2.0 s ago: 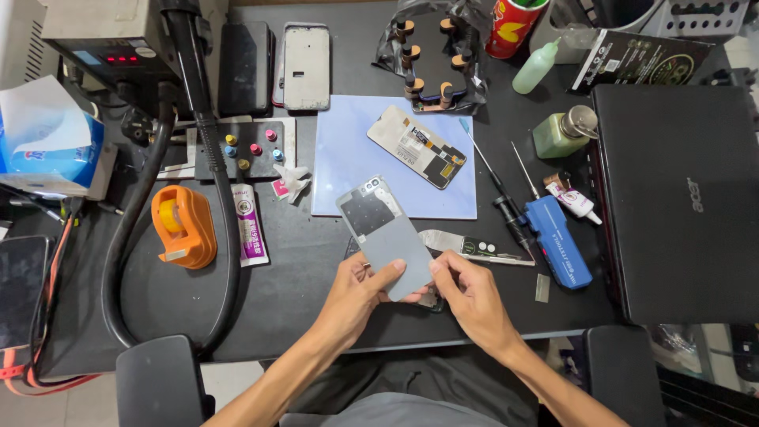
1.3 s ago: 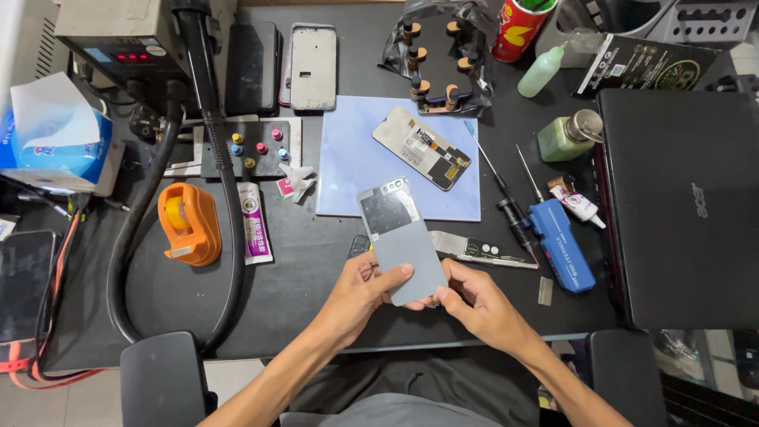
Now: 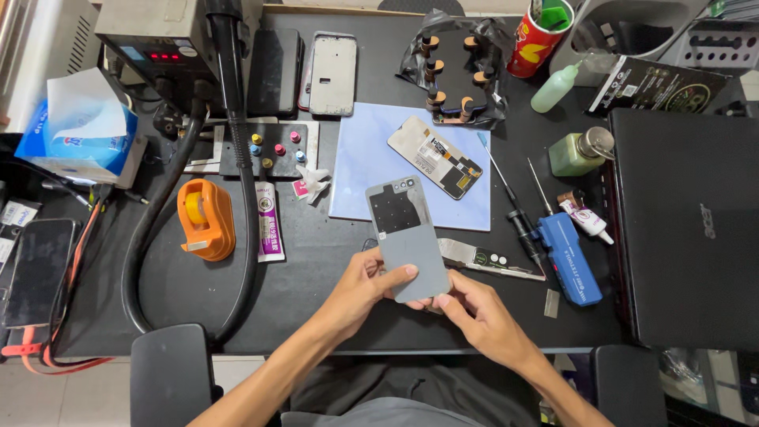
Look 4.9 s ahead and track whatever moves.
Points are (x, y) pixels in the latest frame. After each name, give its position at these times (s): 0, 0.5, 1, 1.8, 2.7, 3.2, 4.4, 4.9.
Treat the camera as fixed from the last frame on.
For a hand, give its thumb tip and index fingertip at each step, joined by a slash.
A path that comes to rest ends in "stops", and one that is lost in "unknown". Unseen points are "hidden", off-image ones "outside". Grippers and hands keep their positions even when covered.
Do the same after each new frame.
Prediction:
gray phone back cover: (408, 240) (467, 297) (467, 278) (359, 215) (354, 211) (360, 212) stops
blue electric glue remover tool: (569, 259) (569, 259) (569, 259) (559, 249) (481, 292) (490, 291) (486, 296) (485, 297)
left hand: (412, 269)/(424, 264) (463, 327)/(470, 328) (466, 309)/(472, 307) (373, 239)/(382, 235) (368, 236)/(376, 229) (374, 238)/(382, 233) stops
right hand: (440, 299)/(436, 300) (503, 268)/(498, 254) (550, 246)/(547, 248) (560, 234)/(575, 212) (465, 305)/(477, 268) (474, 303)/(488, 268) (470, 309)/(484, 274) (469, 308)/(483, 273)

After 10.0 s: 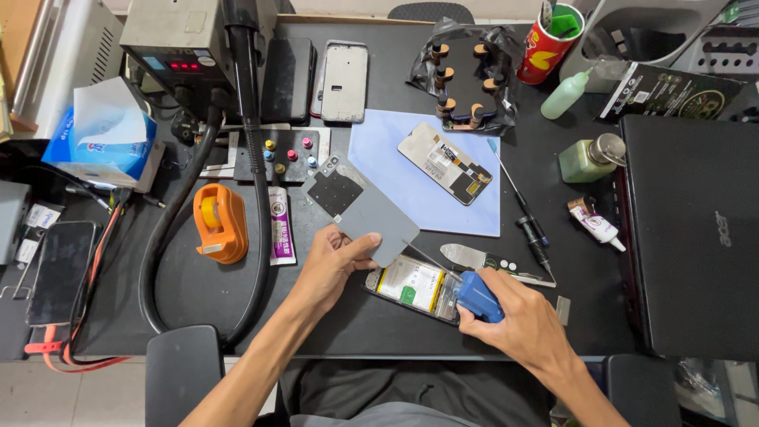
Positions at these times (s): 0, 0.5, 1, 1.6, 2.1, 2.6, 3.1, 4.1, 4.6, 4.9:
blue electric glue remover tool: (479, 297) (469, 303) (469, 302) (475, 297) (462, 307) stops
right hand: (462, 310)/(479, 272) (454, 319)/(466, 283) (455, 318)/(467, 282) (458, 311)/(475, 275) (449, 322)/(461, 286) stops

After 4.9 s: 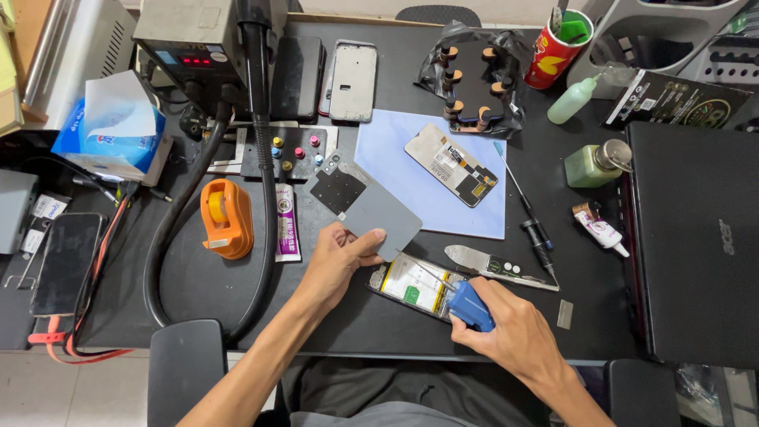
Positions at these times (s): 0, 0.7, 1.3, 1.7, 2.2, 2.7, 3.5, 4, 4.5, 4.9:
gray phone back cover: (364, 208) (364, 208) (364, 207) (360, 203) (433, 248) (423, 319) (372, 261) stops
blue electric glue remover tool: (471, 307) (469, 309) (463, 313) (457, 320) (495, 317) (494, 320) (487, 282) (485, 288) (475, 304) (483, 296)
left hand: (380, 232)/(386, 226) (379, 232)/(386, 227) (378, 233)/(384, 226) (376, 225)/(382, 222) (437, 287)/(429, 296) (444, 316)/(455, 284) (387, 249)/(395, 216) stops
right hand: (457, 320)/(471, 285) (456, 323)/(470, 289) (450, 327)/(464, 289) (446, 333)/(456, 298) (501, 307)/(466, 281) (490, 331)/(467, 299) (470, 293)/(484, 256) (469, 302)/(482, 263) (462, 318)/(472, 277) (469, 309)/(480, 269)

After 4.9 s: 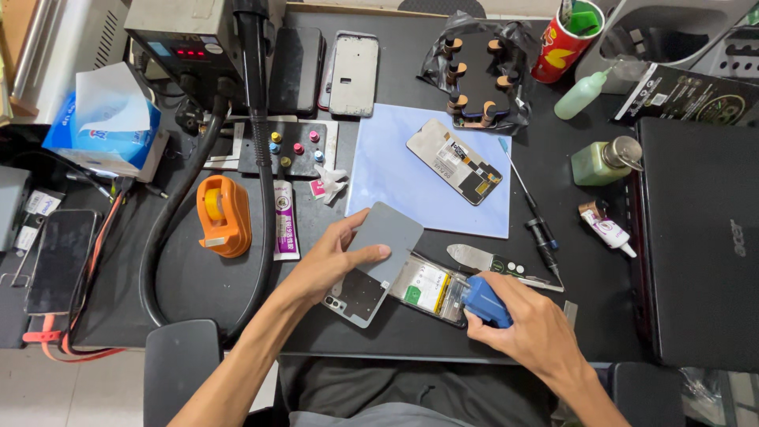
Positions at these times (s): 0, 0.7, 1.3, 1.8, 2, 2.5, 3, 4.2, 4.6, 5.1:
blue electric glue remover tool: (486, 302) (482, 309) (490, 302) (489, 302) (486, 303) (486, 303) (482, 308) (472, 314) stops
right hand: (471, 315)/(483, 274) (468, 323)/(479, 282) (472, 316)/(485, 276) (471, 316)/(486, 277) (470, 317)/(484, 276) (467, 316)/(483, 275) (468, 322)/(480, 280) (458, 329)/(469, 287) (463, 323)/(475, 283) (462, 330)/(473, 287)

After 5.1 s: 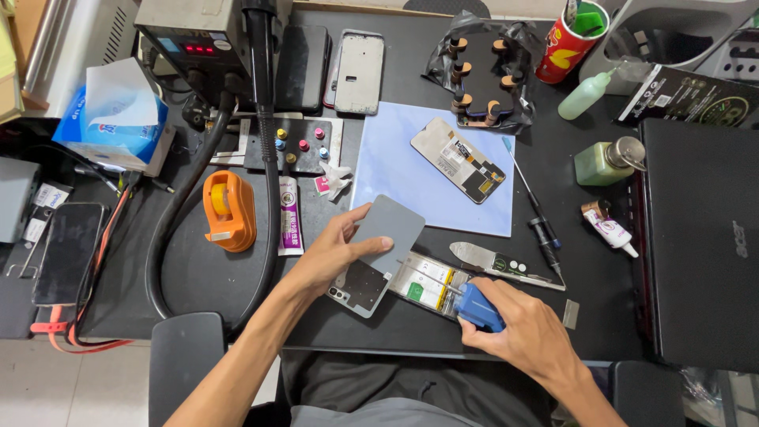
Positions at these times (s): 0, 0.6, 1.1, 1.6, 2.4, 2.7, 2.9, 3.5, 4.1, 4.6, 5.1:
gray phone back cover: (376, 255) (372, 250) (374, 251) (372, 249) (376, 231) (390, 225) stops
blue electric glue remover tool: (478, 308) (472, 314) (476, 310) (472, 317) (490, 293) (483, 298) (479, 298) (472, 306) stops
left hand: (391, 246)/(397, 214) (386, 239)/(389, 205) (388, 241)/(393, 211) (385, 238)/(387, 203) (379, 237)/(368, 200) (390, 241)/(379, 191) stops
right hand: (464, 324)/(475, 282) (460, 328)/(471, 288) (462, 325)/(474, 286) (460, 333)/(467, 289) (470, 305)/(484, 266) (468, 311)/(479, 269) (466, 312)/(477, 270) (459, 321)/(468, 279) stops

